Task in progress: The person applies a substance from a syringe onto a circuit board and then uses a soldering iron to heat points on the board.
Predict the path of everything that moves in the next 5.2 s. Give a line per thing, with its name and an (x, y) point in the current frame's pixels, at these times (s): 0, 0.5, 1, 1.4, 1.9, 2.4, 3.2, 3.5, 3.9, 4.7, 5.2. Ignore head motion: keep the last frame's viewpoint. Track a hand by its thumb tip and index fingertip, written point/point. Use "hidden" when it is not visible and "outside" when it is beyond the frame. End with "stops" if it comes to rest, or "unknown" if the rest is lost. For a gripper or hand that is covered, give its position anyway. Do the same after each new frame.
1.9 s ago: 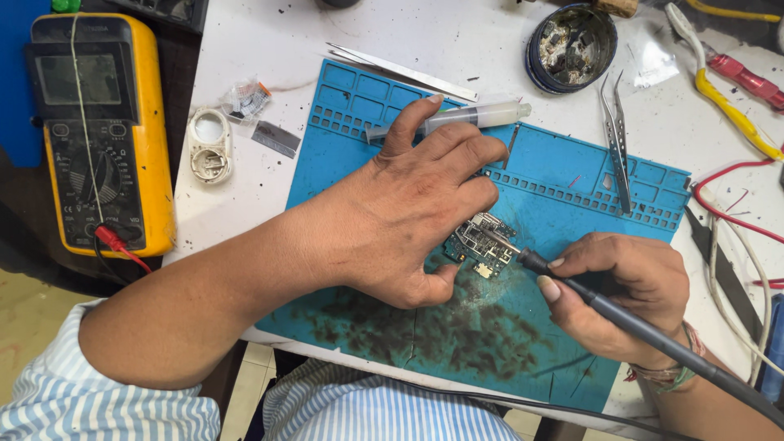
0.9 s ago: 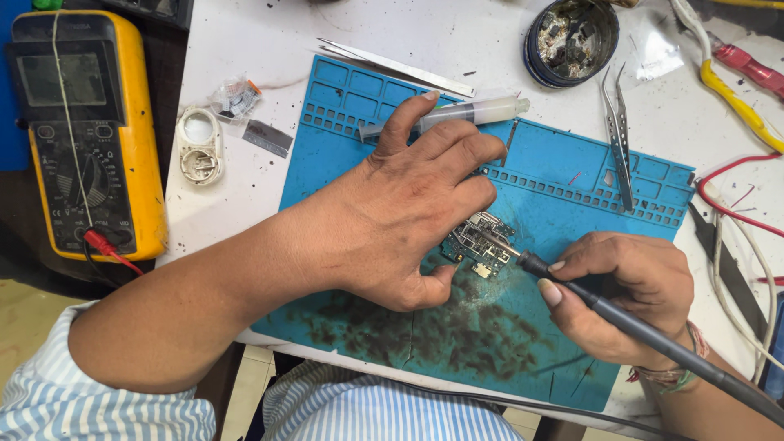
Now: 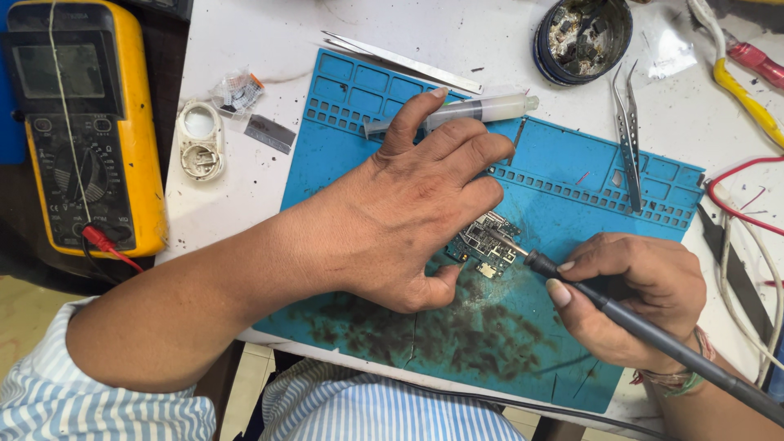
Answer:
soldering iron with dark grey handle: (620, 314) (620, 312) (619, 312) (619, 313) (617, 314) (614, 314) (607, 335) (626, 318) (670, 300) (735, 289) (621, 321)
small circuit board: (484, 241) (485, 241) (483, 241) (484, 241) (484, 242) (483, 242) (483, 242) (491, 238) (497, 240) (496, 230) (488, 227)
left hand: (443, 278)/(470, 200) (443, 277)/(470, 202) (444, 278)/(471, 200) (444, 279)/(471, 200) (443, 279)/(470, 201) (443, 278)/(469, 200) (445, 278)/(463, 201) (465, 274)/(466, 198) (469, 287)/(459, 200) (458, 277)/(491, 203) (451, 274)/(479, 201)
right hand: (559, 277)/(577, 270) (560, 277)/(576, 270) (557, 278)/(576, 271) (555, 279)/(574, 270) (554, 279)/(572, 271) (551, 276)/(569, 269) (543, 289)/(560, 279) (570, 273)/(590, 268) (631, 254)/(647, 245) (709, 263)/(709, 262) (561, 283)/(574, 279)

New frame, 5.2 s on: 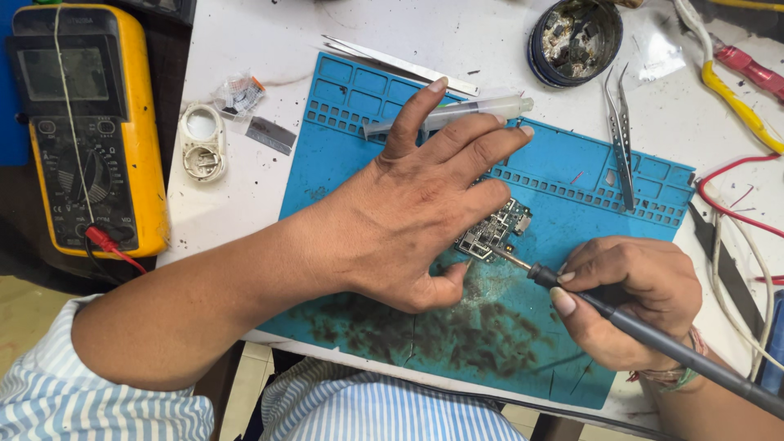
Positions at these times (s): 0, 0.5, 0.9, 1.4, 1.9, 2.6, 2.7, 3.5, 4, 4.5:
left hand: (455, 274)/(483, 203) (453, 269)/(485, 210) (451, 270)/(479, 215) stops

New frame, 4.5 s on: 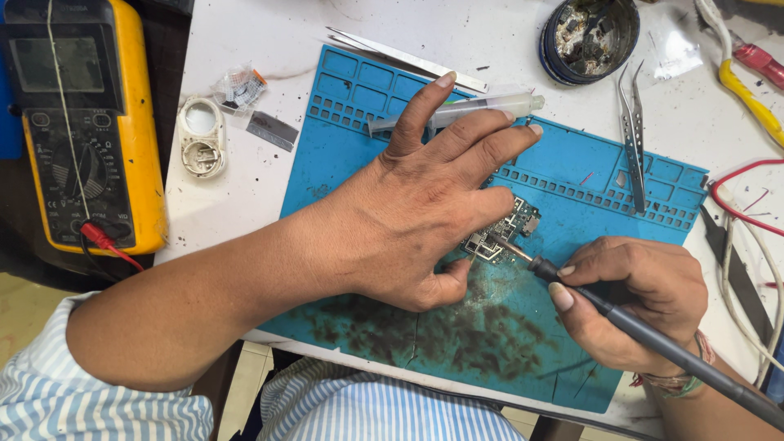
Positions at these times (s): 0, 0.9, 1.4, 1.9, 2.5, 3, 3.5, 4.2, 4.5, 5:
soldering iron with dark grey handle: (624, 320) (636, 330) (623, 345) (618, 341) (615, 343) (614, 342) (610, 347) (599, 357) stops
left hand: (454, 272)/(481, 216) (455, 274)/(488, 195) (473, 276)/(478, 191) (463, 276)/(477, 186) (464, 274)/(476, 185) (465, 273)/(478, 184) (463, 272)/(477, 186) (465, 276)/(471, 190) stops
right hand: (561, 282)/(577, 275) (575, 288)/(589, 281) (562, 295)/(579, 294) (560, 293)/(577, 290) (558, 293)/(576, 293) (555, 295)/(572, 294) (553, 297)/(570, 294) (543, 305)/(564, 304) stops

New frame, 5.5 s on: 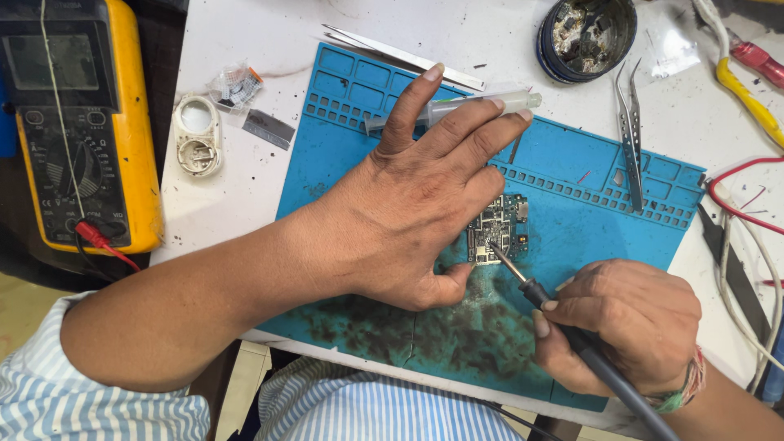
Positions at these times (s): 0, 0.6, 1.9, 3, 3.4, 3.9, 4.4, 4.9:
soldering iron with dark grey handle: (594, 358) (595, 357) (600, 355) (663, 294) (657, 294) (689, 303) (736, 278) (704, 293)
small circuit board: (497, 229) (496, 229) (497, 229) (500, 230) (498, 230) (491, 234) (491, 237) (493, 244)
left hand: (461, 272)/(465, 190) (461, 272)/(466, 192) (461, 271)/(468, 188) (461, 271)/(474, 183) (461, 275)/(468, 184) (457, 287)/(488, 182) (453, 286)/(477, 198) (456, 285)/(477, 194)
right hand: (540, 303)/(559, 304) (542, 305)/(558, 304) (544, 304)/(563, 301) (614, 239)/(633, 240) (607, 240)/(626, 236) (647, 250)/(666, 234) (702, 233)/(709, 223) (665, 256)/(672, 253)

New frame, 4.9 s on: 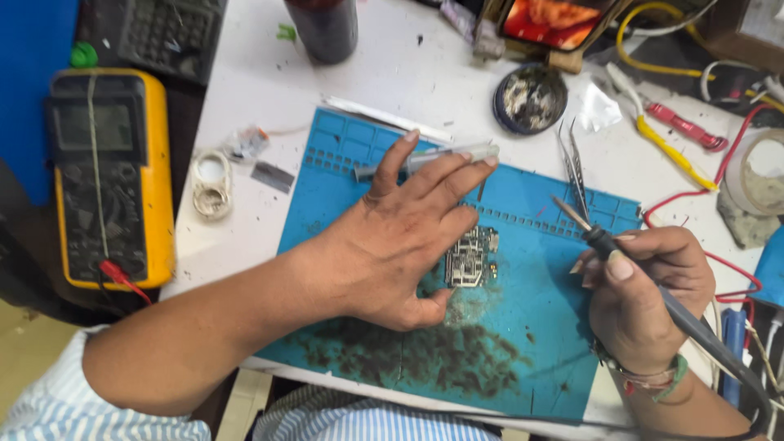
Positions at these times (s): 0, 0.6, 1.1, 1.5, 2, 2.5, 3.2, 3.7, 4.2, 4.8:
soldering iron with dark grey handle: (657, 289) (600, 328) (596, 322) (594, 322) stops
small circuit board: (470, 256) (471, 243) stops
left hand: (440, 295)/(454, 212) (444, 292)/(457, 209) (442, 285)/(454, 213) (442, 284)/(457, 210) (443, 284)/(458, 208) (445, 284)/(459, 206) (443, 283)/(458, 204) (442, 285)/(461, 212) (440, 285)/(467, 220) (443, 287)/(473, 217)
right hand: (620, 259)/(627, 256) (531, 297)/(547, 289) (527, 293)/(543, 288) (528, 291)/(542, 285) stops

